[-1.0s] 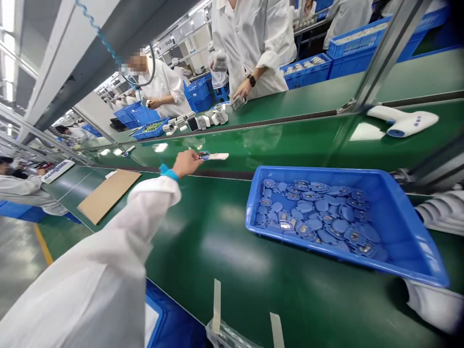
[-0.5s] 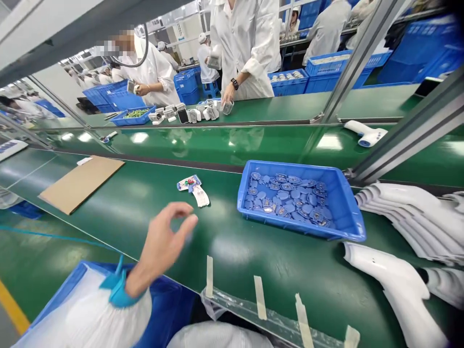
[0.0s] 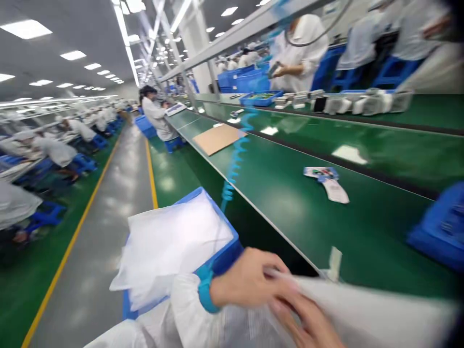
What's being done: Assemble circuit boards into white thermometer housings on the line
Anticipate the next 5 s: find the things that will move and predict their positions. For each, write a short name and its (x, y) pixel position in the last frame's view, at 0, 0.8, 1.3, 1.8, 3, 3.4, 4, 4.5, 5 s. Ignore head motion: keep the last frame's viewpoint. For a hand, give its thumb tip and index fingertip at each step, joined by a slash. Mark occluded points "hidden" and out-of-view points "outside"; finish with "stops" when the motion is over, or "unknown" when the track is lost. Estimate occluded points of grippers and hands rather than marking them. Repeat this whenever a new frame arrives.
thermometer body with circuit board: (328, 182) (328, 182) (328, 182) hidden (417, 314) (437, 312) (440, 338) (426, 293) (417, 309)
white housing cover: hidden hidden hidden hidden hidden hidden hidden outside (439, 299)
white foam sheet: (366, 314) (176, 241) (218, 213) stops
left hand: (290, 291)/(288, 281) (166, 242)/(162, 234) unknown

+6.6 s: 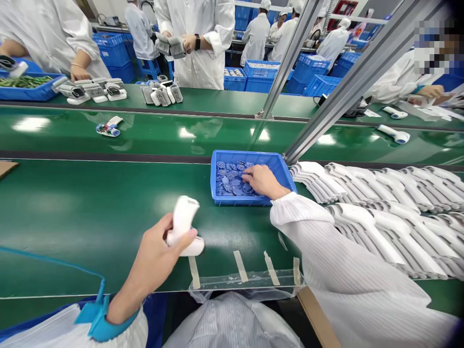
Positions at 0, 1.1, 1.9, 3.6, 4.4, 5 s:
thermometer body with circuit board: (184, 226) (229, 231) (227, 251) (236, 149) stops
thermometer body with circuit board: (109, 128) (109, 128) (109, 128) (191, 116) (231, 234) (235, 245)
white housing cover: (183, 224) (229, 227) (226, 249) (236, 149) stops
small blue end cap: (246, 175) (242, 213) hidden hidden hidden hidden
thin clear plastic pick: (283, 242) (283, 242) (283, 242) (247, 227) (241, 230) (237, 234)
left hand: (194, 228)/(188, 226) (233, 225)/(234, 214) (208, 226)/(204, 235) (183, 124)/(182, 124) (207, 227)/(207, 219) (225, 240)/(228, 233)
right hand: (243, 176)/(242, 178) (240, 219)/(234, 203) (227, 239)/(223, 250) (253, 235)/(249, 231) (253, 223)/(252, 237) (238, 228)/(237, 237)

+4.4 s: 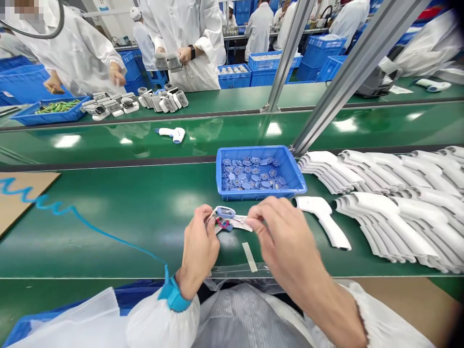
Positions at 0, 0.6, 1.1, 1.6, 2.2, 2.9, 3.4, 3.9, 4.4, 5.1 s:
thermometer body with circuit board: (229, 219) (237, 233) (238, 225) (239, 228) (248, 232) (242, 229) (236, 250) (240, 242) (207, 229) (216, 211)
white housing cover: (322, 215) (322, 215) (322, 215) (319, 209) (320, 211) (250, 241) (238, 249) (243, 239) (210, 232) (217, 208)
thin clear plastic pick: (241, 217) (243, 224) (279, 218) (287, 230) stops
left hand: (215, 219)/(214, 212) (232, 231)/(236, 225) (235, 226)/(233, 224) (240, 233)/(238, 226) (247, 231)/(246, 226) (253, 242)/(249, 231) (248, 250)/(249, 248) (253, 248)/(246, 242) (200, 233)/(204, 220) (226, 208)/(221, 212)
right hand: (254, 213)/(255, 226) (244, 220)/(244, 229) (285, 214)/(289, 227) (321, 216)/(336, 212) (322, 220)/(336, 219) (255, 246)/(256, 232) (229, 208)/(242, 231) (240, 206)/(245, 231) (244, 177)/(239, 173) (262, 166)/(255, 160)

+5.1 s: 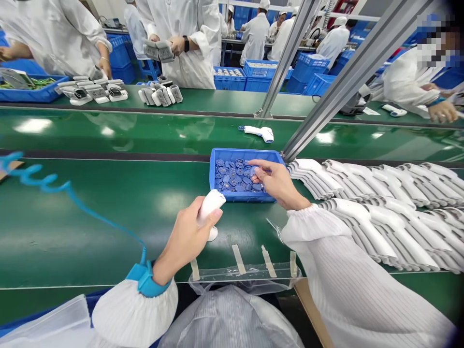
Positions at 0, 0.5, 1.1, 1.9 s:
thermometer body with circuit board: (210, 213) (219, 207) (223, 233) (205, 243)
white housing cover: (210, 210) (220, 205) (225, 233) (208, 245)
small blue end cap: (253, 172) (233, 194) (202, 230) hidden
left hand: (219, 209)/(213, 214) (228, 209)/(225, 198) (211, 213)/(204, 233) (195, 201)/(196, 225)
right hand: (255, 169)/(248, 163) (231, 198)/(229, 193) (232, 234)/(228, 231) (207, 245)/(209, 254)

